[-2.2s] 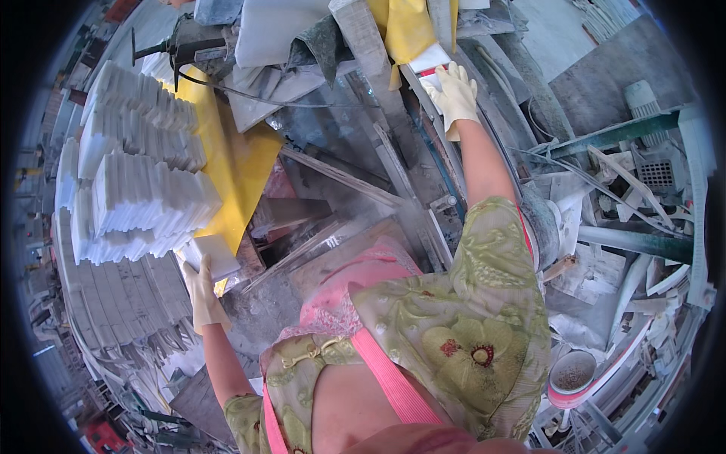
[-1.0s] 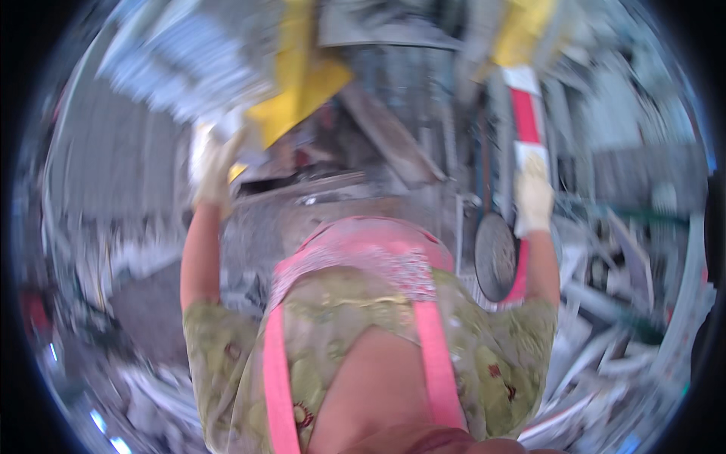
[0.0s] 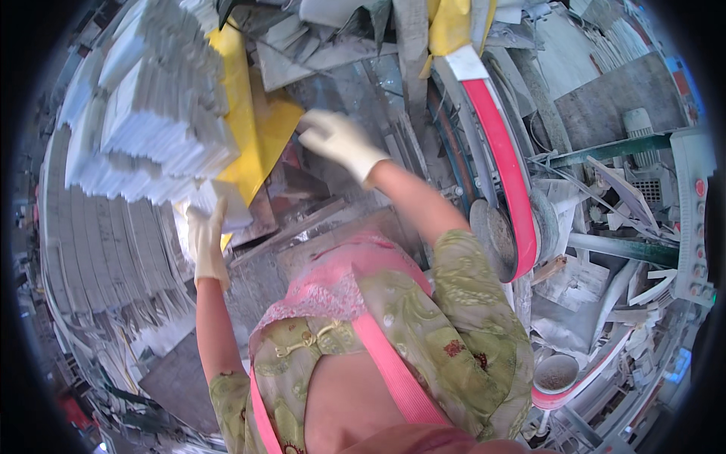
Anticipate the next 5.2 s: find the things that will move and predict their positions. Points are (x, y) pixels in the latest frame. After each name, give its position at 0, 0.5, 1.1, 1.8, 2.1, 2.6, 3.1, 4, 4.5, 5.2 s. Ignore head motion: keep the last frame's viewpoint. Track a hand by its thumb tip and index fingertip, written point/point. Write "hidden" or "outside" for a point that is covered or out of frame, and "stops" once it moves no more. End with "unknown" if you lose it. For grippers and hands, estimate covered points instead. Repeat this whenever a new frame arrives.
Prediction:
stack of white marble tiles: (222, 207) (212, 216) (215, 206) (219, 198) (222, 198) (226, 202) (220, 203) (214, 175) (212, 214) (149, 307)
white square marble tile: (466, 64) (458, 62) (492, 131) (345, 132) (238, 183) hidden hidden hidden hidden hidden
left hand: (222, 200)/(200, 207) (211, 211)/(183, 215) (213, 201)/(191, 199) (227, 190)/(204, 201) (223, 187)/(206, 202) (227, 173)/(212, 191) (236, 191)/(213, 203) (236, 178)/(221, 193) (200, 230)/(208, 226) (149, 335)/(151, 301)
right hand: (305, 139)/(303, 120) (439, 65)/(466, 51) (488, 159)/(493, 127) (370, 123)/(359, 121) (237, 191)/(244, 183) (239, 231)/(239, 205) (204, 196)/(195, 173) (206, 169)/(202, 170) (228, 185)/(226, 175) (146, 265)/(153, 263)

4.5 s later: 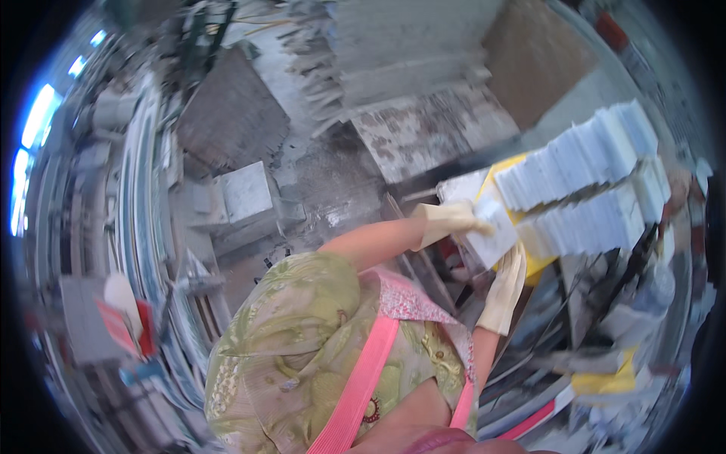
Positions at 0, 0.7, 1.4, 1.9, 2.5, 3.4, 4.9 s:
stack of white marble tiles: (492, 230) (385, 115) (402, 72) (408, 6) outside outside outside
left hand: (496, 233)/(479, 220) (353, 109)/(384, 114) (389, 66)/(397, 76) (396, 2)/(410, 16) outside stops
right hand: (518, 253)/(518, 241) (446, 135)/(436, 133) (412, 68)/(411, 67) outside/(417, 2) outside stops

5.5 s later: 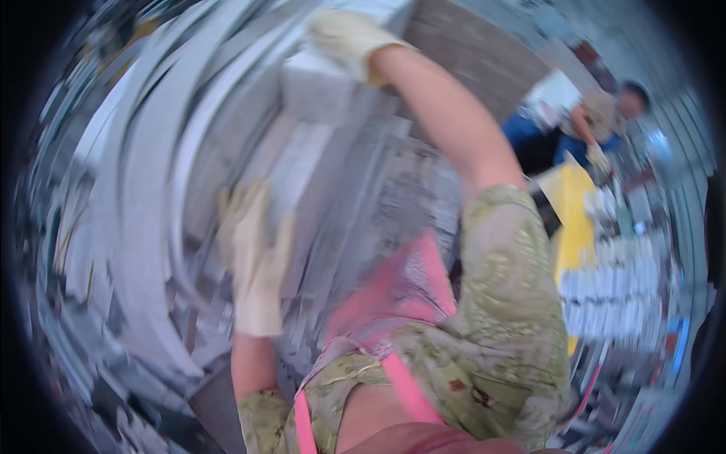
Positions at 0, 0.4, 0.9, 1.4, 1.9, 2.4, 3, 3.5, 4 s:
stack of white marble tiles: (319, 84) (315, 82) (325, 83) (319, 85) (309, 88) (299, 92) (324, 82) (308, 85) (300, 84)
left hand: (282, 211)/(264, 183) (278, 209)/(263, 183) (287, 213)/(265, 186) (286, 214)/(264, 184) (271, 215)/(258, 187) (262, 212)/(250, 186) (302, 56)/(300, 45) (284, 43)/(280, 37) (265, 41)/(271, 38)
right hand: (323, 41)/(324, 37) (325, 39)/(319, 41) (327, 34)/(328, 32) (303, 47)/(305, 39) (303, 41)/(301, 38) (295, 37)/(298, 27) (367, 80)/(367, 60) (327, 76)/(334, 66) (339, 68)/(335, 68)

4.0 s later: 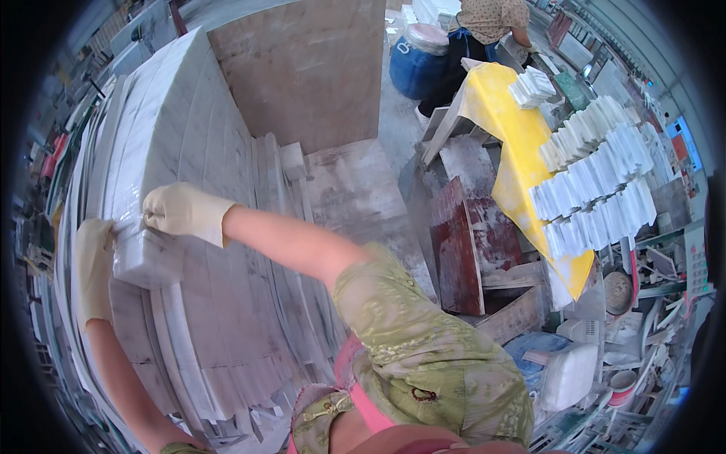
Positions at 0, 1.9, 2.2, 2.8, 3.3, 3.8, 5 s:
left hand: (107, 232)/(107, 226) (116, 237)/(110, 221) (125, 237)/(118, 212) (127, 273)/(113, 241) (230, 387)/(208, 361) (225, 379)/(204, 356) (597, 309)/(587, 313)
right hand: (150, 223)/(152, 219) (148, 247)/(155, 201) (147, 253)/(154, 209) (160, 227)/(167, 195) (168, 203)/(175, 180) (168, 212)/(169, 186) (541, 338)/(536, 339)

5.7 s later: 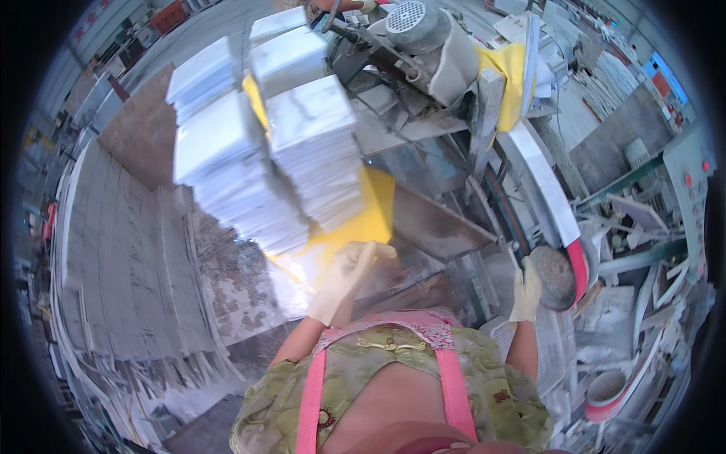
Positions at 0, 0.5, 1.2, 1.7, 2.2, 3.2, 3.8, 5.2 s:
white square marble tile: (564, 229) (570, 228) (569, 211) (559, 202) (398, 233) (327, 273) (316, 269) (322, 268)
white square marble tile: hidden (555, 190) (555, 190) (555, 190) (555, 190) (555, 190) (547, 195) (537, 175)
left hand: (376, 243)/(390, 257) (493, 212)/(491, 222) (482, 208)/(485, 219) (484, 227)/(483, 240) (381, 264)/(366, 262) (318, 262)/(311, 265) (310, 254)/(294, 263) (314, 252)/(304, 264)
right hand: (521, 274)/(529, 260) (555, 252)/(563, 223) (554, 232)/(556, 206) (557, 210)/(560, 194) (404, 228)/(391, 222) (538, 198)/(532, 193) (541, 216)/(544, 187) (534, 185)/(532, 165)

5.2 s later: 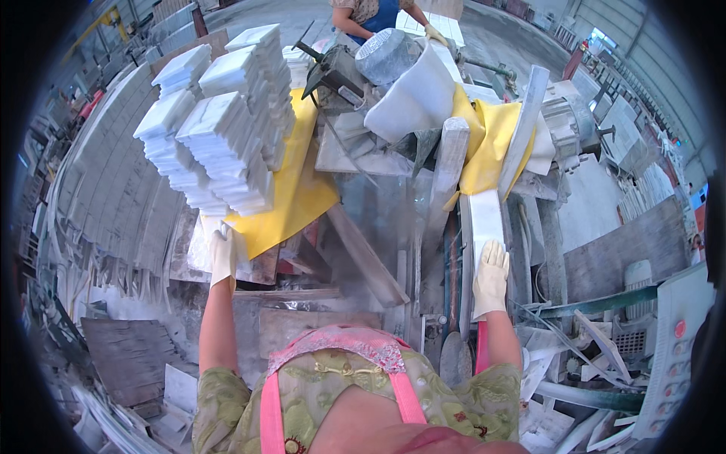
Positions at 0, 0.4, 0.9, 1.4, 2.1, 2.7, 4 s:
white square marble tile: (489, 254) (490, 252) (462, 224) (248, 234) hidden hidden hidden
white square marble tile: (487, 221) (487, 221) (487, 221) (487, 221) (487, 221) (487, 221) (488, 291)
white square marble tile: hidden hidden (480, 204) (480, 204) (480, 204) (484, 211) (489, 256)
left hand: (230, 227)/(224, 234) (230, 227)/(223, 234) (237, 233)/(234, 238) (234, 227)/(236, 245) (242, 237)/(225, 240) stops
right hand: (484, 265)/(491, 242) (479, 266)/(488, 238) (451, 226)/(454, 229) (244, 242)/(252, 233) (452, 206)/(460, 201) (468, 200)/(496, 196) (483, 312)/(493, 277)

